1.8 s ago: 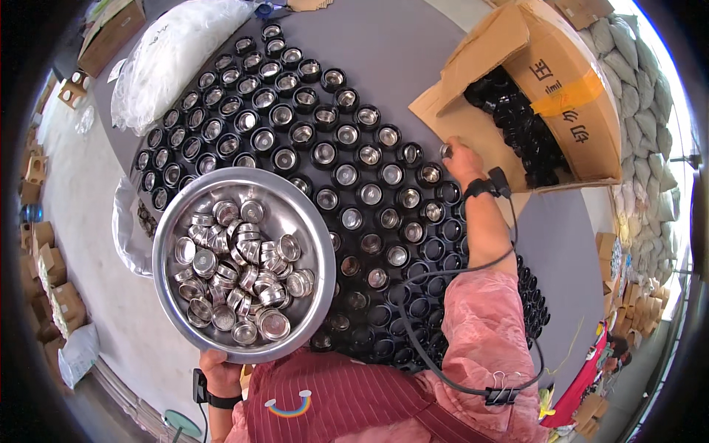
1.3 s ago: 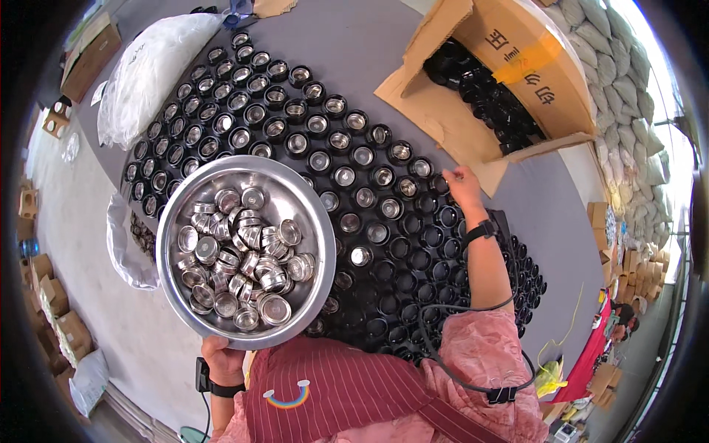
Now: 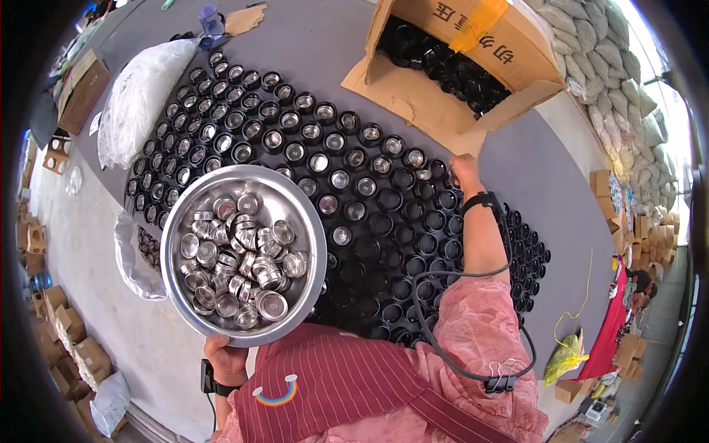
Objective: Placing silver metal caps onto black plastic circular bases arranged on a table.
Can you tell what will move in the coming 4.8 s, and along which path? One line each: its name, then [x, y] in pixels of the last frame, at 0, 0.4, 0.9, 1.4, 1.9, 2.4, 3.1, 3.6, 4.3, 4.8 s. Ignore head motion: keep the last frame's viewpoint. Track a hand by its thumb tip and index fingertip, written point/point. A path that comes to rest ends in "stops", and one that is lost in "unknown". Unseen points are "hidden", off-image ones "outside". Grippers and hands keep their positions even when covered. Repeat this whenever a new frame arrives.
steel bowl of silver caps: [244, 255] [247, 255] [242, 258] [241, 263] [242, 264] [260, 271] [285, 289] [305, 306] [310, 300] [319, 299]
silver metal cap: [423, 174] [423, 173] [413, 174] [402, 177] [402, 177] [402, 177] hidden hidden hidden hidden
handful of silver caps: hidden hidden hidden hidden hidden hidden hidden hidden [325, 317] [351, 301]
left hand: [224, 339]/[222, 303] [226, 340]/[226, 306] [224, 342]/[222, 307] [225, 345]/[225, 310] [227, 348]/[223, 313] [245, 347]/[243, 311] [269, 355]/[267, 322] [295, 366]/[291, 329] [296, 360]/[291, 331] [297, 358]/[298, 333]
right hand: [450, 161]/[450, 166] [430, 181]/[427, 177] [427, 174]/[438, 168] [424, 167]/[432, 172] [421, 170]/[427, 171] [340, 246]/[340, 218] [318, 329]/[306, 293] [335, 323]/[327, 299] [335, 324]/[326, 305] [354, 291]/[342, 275]

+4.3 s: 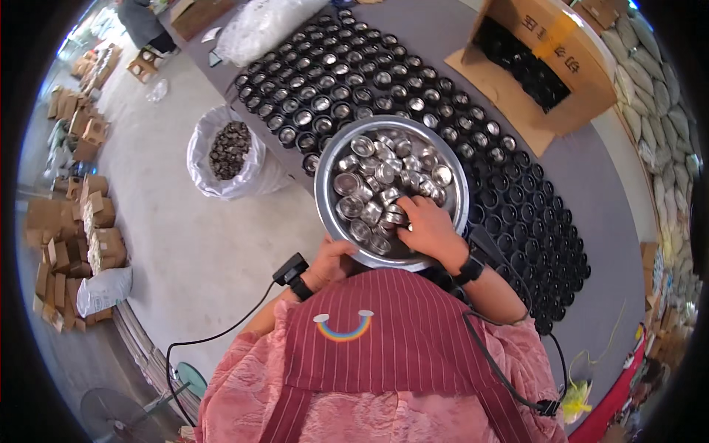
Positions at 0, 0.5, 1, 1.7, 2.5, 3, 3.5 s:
steel bowl of silver caps: [391, 193] [399, 195] [357, 182] [325, 191] [317, 197] [321, 198] [335, 203]
handful of silver caps: [397, 216] [428, 201] [506, 184] [485, 176] [475, 169] [475, 184] hidden
left hand: [353, 247]/[360, 220] [355, 246]/[365, 225] [313, 243]/[324, 216] [290, 255]/[296, 226] [287, 262]/[293, 233] [290, 262]/[297, 233] [306, 272]/[310, 242]
right hand: [402, 226]/[401, 204] [434, 190]/[427, 178] [497, 178]/[503, 171] [477, 183]/[488, 175] [461, 180]/[471, 154] [467, 176]/[469, 165] [418, 195]/[417, 171]

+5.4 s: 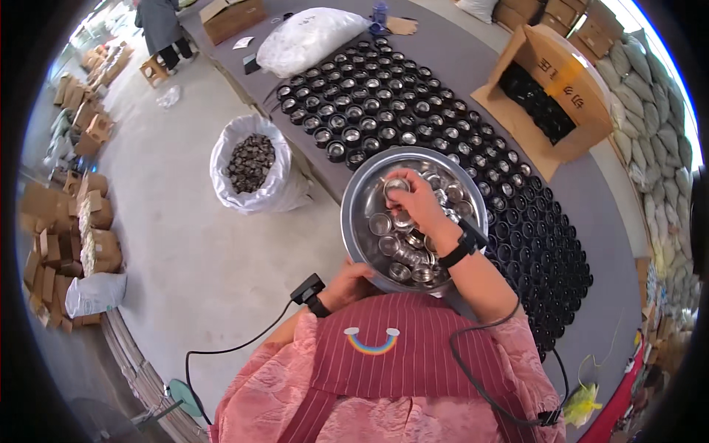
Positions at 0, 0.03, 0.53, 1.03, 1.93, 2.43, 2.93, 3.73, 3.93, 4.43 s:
steel bowl of silver caps: [413, 221] [414, 222] [419, 228] [337, 245] [335, 262] [332, 263] [335, 263] [345, 262] [353, 259] [383, 252]
handful of silver caps: [397, 190] [401, 188] [466, 207] [501, 232] [459, 213] [458, 217] [462, 244] hidden hidden hidden
left hand: [374, 273]/[386, 243] [374, 273]/[386, 243] [385, 280]/[398, 254] [315, 308]/[315, 279] [325, 330]/[321, 303] [323, 328]/[318, 302] [325, 327]/[320, 302] [334, 326]/[333, 301] [344, 319]/[344, 307] [367, 318]/[365, 284]
right hand: [390, 197]/[388, 184] [392, 193]/[391, 181] [477, 192]/[464, 183] [501, 225]/[499, 221] [461, 217]/[469, 217] [459, 224]/[460, 221] [462, 253]/[466, 238] [442, 234]/[440, 231] [407, 270]/[405, 235] [369, 228]/[350, 221]

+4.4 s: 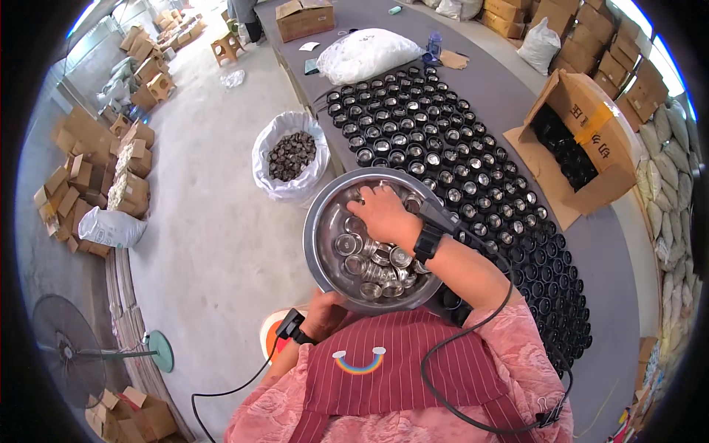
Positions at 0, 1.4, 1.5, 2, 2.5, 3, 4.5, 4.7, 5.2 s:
steel bowl of silver caps: [376, 240] [323, 242] [322, 246] [338, 249] [345, 249] [351, 250] [358, 258] [362, 257] [398, 254]
handful of silver caps: hidden [471, 265] [462, 271] [469, 273] [455, 300] [489, 300] [486, 325] [473, 321] hidden
left hand: [344, 296]/[352, 268] [299, 300]/[303, 276] [298, 301]/[301, 277] [309, 303]/[314, 278] unknown
right hand: [370, 220]/[354, 208] [461, 268]/[466, 260] [453, 274]/[458, 266] [459, 272]/[463, 267] [448, 305]/[459, 291] [481, 299]/[488, 296] [488, 316]/[484, 317] [474, 319]/[474, 314] [457, 288]/[467, 268]

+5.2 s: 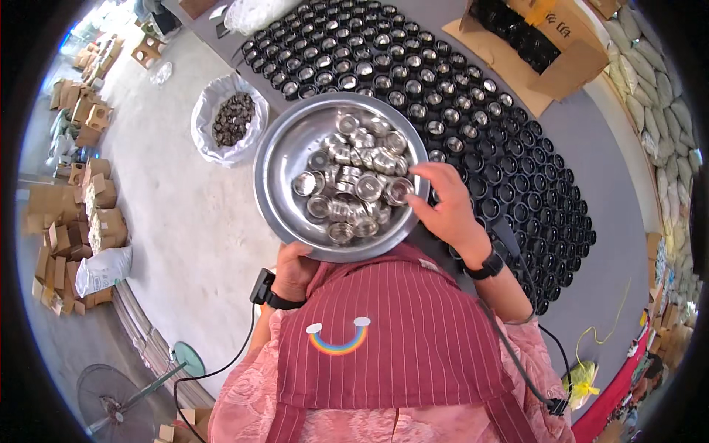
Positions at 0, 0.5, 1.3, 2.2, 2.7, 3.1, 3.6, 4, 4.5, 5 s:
steel bowl of silver caps: [341, 177] [381, 178] [401, 182] [400, 183] [404, 185] [396, 183] [396, 182] [393, 183] [393, 178] [313, 186]
handful of silver caps: hidden hidden [384, 155] [377, 155] [381, 158] [397, 128] [392, 140] [407, 139] [485, 142] [472, 171]
left hand: [310, 250]/[312, 219] [348, 248]/[359, 213] [365, 248]/[376, 211] [365, 249]/[372, 213] [367, 249]/[375, 214] [364, 247]/[372, 212] [366, 247]/[374, 212] [362, 247]/[375, 213] [354, 241]/[366, 213] [290, 259]/[291, 229]
right hand: [412, 198]/[417, 171] [385, 168]/[370, 133] [398, 168]/[374, 144] [386, 160]/[373, 141] [396, 165]/[380, 141] [390, 120]/[387, 108] [400, 121]/[380, 120] [412, 125]/[392, 124] [491, 130]/[483, 123] [471, 176]/[474, 169]

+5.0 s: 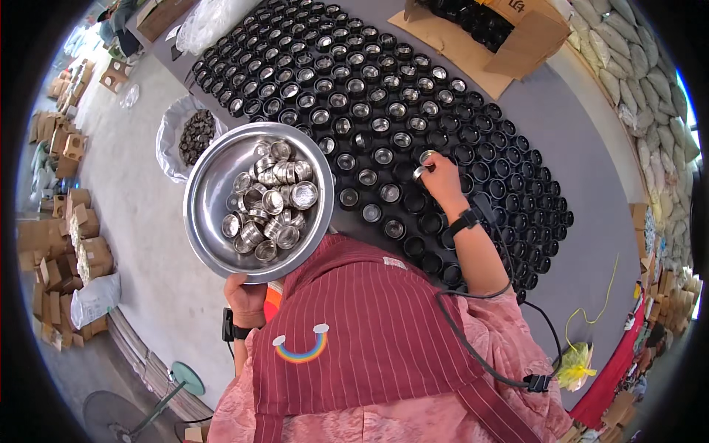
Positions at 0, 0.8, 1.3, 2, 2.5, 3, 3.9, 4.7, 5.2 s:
steel bowl of silver caps: [258, 203] [267, 201] [271, 207] [273, 207] [271, 207] [274, 204] [307, 186] [339, 181] [347, 181]
handful of silver caps: [424, 165] [441, 213] [444, 181] [445, 170] hidden hidden hidden hidden hidden
handful of silver caps: hidden hidden hidden hidden hidden hidden hidden [353, 160] [358, 145]
left hand: [243, 276]/[243, 247] [247, 274]/[249, 244] [251, 280]/[252, 248] [253, 278]/[255, 248] [253, 278]/[254, 249] [254, 275]/[256, 246] [277, 263]/[286, 234] [305, 251]/[317, 221] [311, 249]/[318, 219]
right hand: [424, 170]/[427, 163] [435, 195]/[431, 185] [451, 157]/[451, 160] [451, 148]/[448, 154] [438, 165]/[441, 170] [431, 198]/[435, 195] [425, 145]/[428, 134] [362, 181]/[348, 152] [364, 153]/[357, 134]

